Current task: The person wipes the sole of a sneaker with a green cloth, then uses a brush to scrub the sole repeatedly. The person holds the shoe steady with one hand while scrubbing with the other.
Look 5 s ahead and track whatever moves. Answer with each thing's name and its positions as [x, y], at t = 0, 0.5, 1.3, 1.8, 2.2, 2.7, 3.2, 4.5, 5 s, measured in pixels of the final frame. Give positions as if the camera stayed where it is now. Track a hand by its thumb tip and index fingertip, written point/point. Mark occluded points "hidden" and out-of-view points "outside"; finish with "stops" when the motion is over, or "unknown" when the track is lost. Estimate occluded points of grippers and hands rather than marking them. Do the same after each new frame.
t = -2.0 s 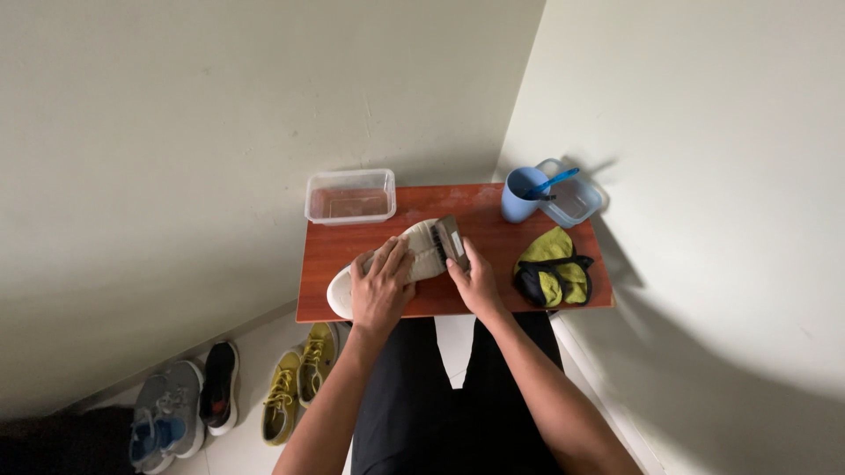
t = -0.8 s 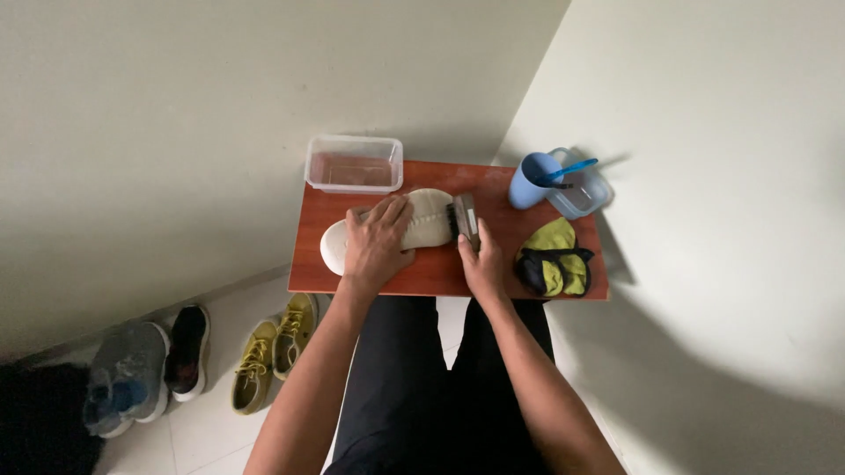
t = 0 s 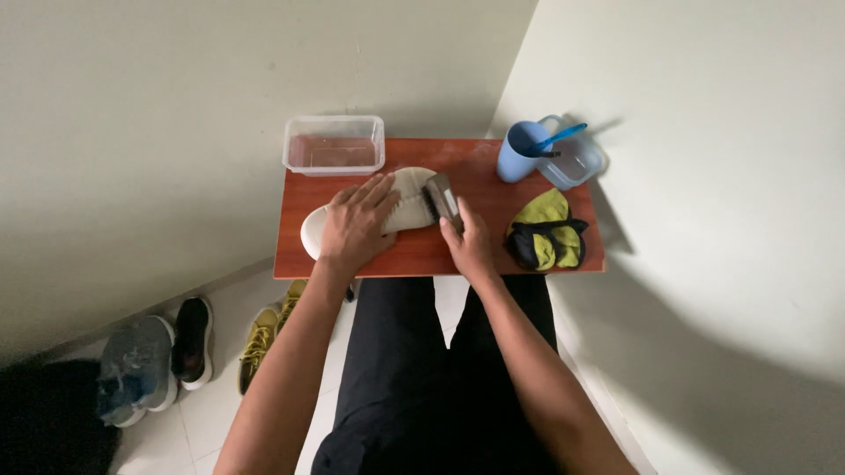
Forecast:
white-soled sneaker: [372, 211] [371, 225] [377, 228] [376, 230] [371, 217] [372, 208] [370, 210] [376, 227] [374, 228]
brown scrubbing brush: [442, 201] [442, 207] [455, 195] [439, 208] [446, 202] [438, 211] [450, 197] [461, 189] [437, 212]
left hand: [391, 234]/[397, 197] [393, 244]/[398, 214] [395, 246]/[402, 219] [393, 247]/[400, 218] [389, 242]/[394, 205] [390, 231]/[389, 195] [388, 232]/[390, 198] [391, 247]/[397, 219] [389, 249]/[396, 217]
right hand: [442, 218]/[459, 196] [441, 225]/[459, 197] [456, 210]/[473, 189] [435, 229]/[455, 201] [442, 217]/[461, 194] [431, 227]/[448, 202] [447, 214]/[467, 196] [455, 202]/[476, 187] [431, 228]/[449, 200]

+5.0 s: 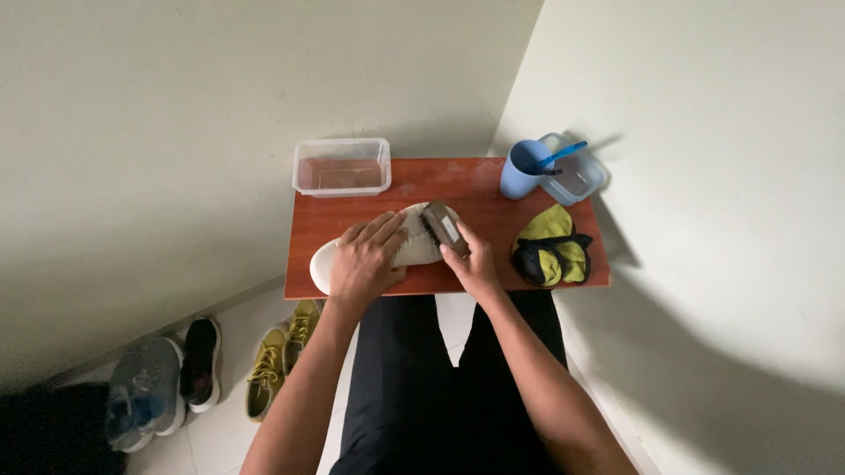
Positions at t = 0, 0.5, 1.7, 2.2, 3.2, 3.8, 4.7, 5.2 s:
brown scrubbing brush: [444, 228] [453, 214] [448, 224] [449, 231] [456, 204] [457, 212] [465, 224] [450, 239]
right hand: [438, 245]/[455, 216] [452, 227]/[468, 207] [440, 244]/[463, 227] [445, 254]/[457, 258] [449, 215]/[473, 208] [448, 222]/[473, 214] [454, 239]/[480, 231] [445, 256]/[464, 236]

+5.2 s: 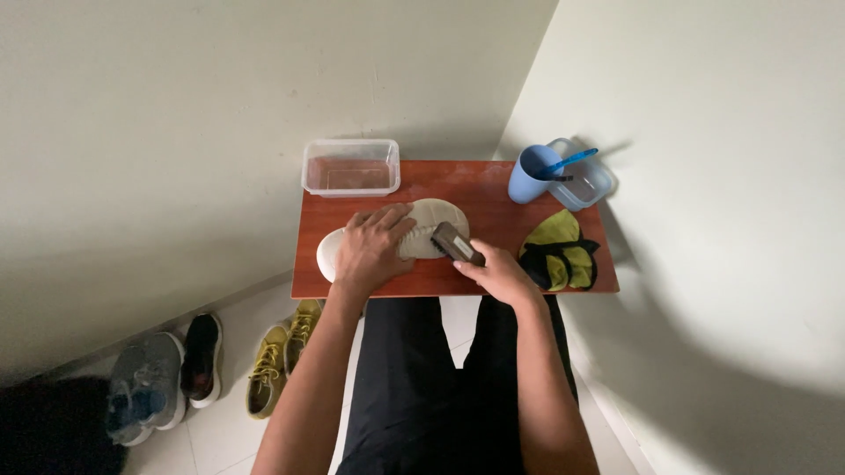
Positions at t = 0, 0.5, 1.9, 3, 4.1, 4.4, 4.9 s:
brown scrubbing brush: [456, 244] [464, 220] [451, 211] [456, 255] [462, 269] [466, 273] [457, 214]
left hand: [410, 261]/[411, 227] [410, 261]/[412, 229] [412, 240]/[413, 216] [408, 230]/[410, 215] [402, 223]/[409, 211] [402, 222]/[410, 212] [410, 229]/[413, 216]
right hand: [451, 262]/[470, 242] [458, 231]/[485, 221] [447, 223]/[468, 204] [450, 271]/[472, 250] [457, 286]/[480, 264] [459, 286]/[483, 270] [451, 223]/[475, 209]

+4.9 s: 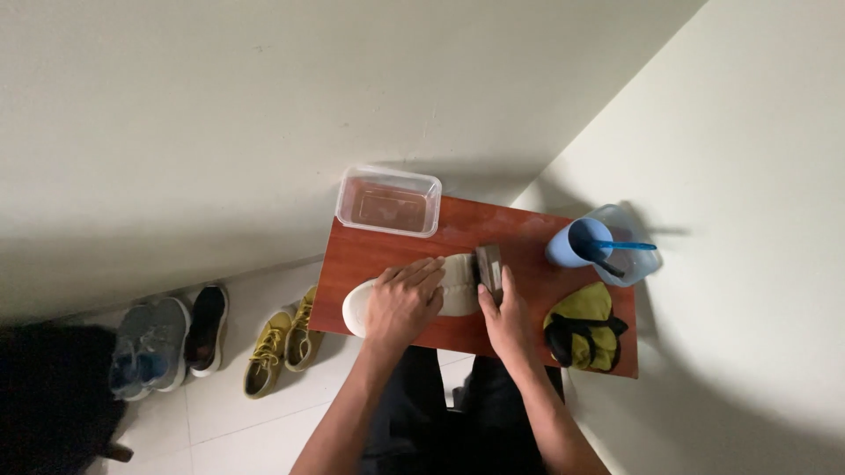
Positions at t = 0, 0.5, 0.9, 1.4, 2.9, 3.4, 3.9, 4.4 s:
brown scrubbing brush: [487, 270] [487, 316] [485, 278] [487, 314] [478, 274] [487, 307] [482, 256] [485, 305]
left hand: [438, 287]/[443, 275] [439, 285]/[442, 273] [439, 288]/[442, 275] [436, 283]/[441, 269] [438, 288]/[442, 274] [437, 284]/[441, 272] [440, 310]/[447, 278] [426, 306]/[447, 278]
right hand: [480, 283]/[506, 265] [480, 333]/[506, 312] [479, 291]/[504, 272] [480, 335]/[504, 311] [468, 287]/[493, 267] [480, 322]/[505, 304] [475, 267]/[499, 247] [478, 322]/[501, 300]

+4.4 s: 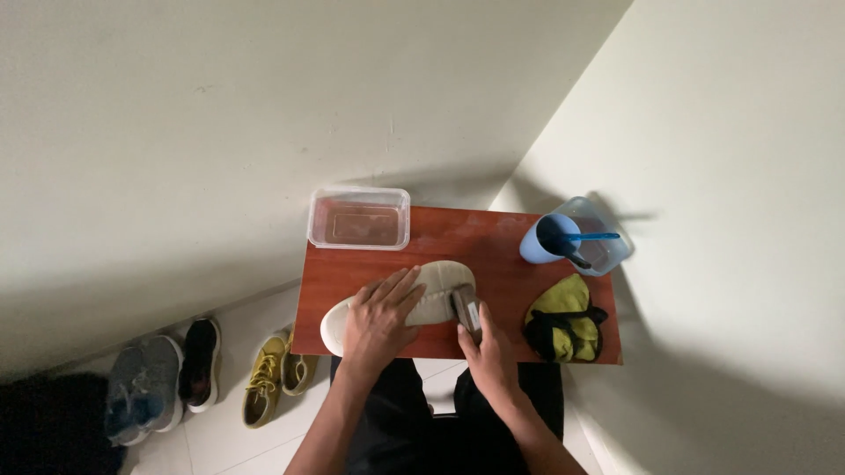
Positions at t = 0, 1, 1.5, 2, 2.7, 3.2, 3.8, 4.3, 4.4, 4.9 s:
brown scrubbing brush: [466, 310] [459, 278] [471, 321] [459, 265] [464, 293] [469, 306] [457, 261] [465, 308] [461, 288] [465, 309]
right hand: [461, 328]/[482, 303] [452, 290]/[476, 268] [466, 338]/[489, 313] [450, 278]/[474, 256] [459, 310]/[482, 285] [462, 324]/[480, 299] [448, 275]/[471, 254] [455, 322]/[481, 302] [451, 301]/[476, 280] [457, 326]/[478, 302]

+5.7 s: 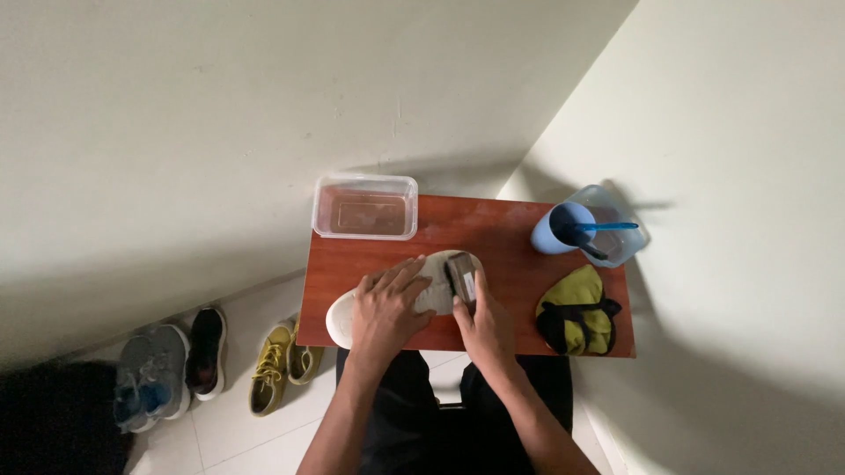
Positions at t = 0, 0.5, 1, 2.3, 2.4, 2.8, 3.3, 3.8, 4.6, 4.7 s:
brown scrubbing brush: [462, 280] [483, 279] [463, 263] [460, 309] [477, 290] [477, 290] [466, 301] [476, 290] [481, 282] [472, 289]
right hand: [457, 299]/[478, 269] [474, 291]/[502, 267] [454, 281]/[474, 247] [459, 327]/[472, 293] [473, 307]/[494, 275] [476, 307]/[498, 284] [462, 319]/[475, 296] [473, 309]/[486, 289] [480, 302]/[492, 281] [469, 308]/[484, 284]

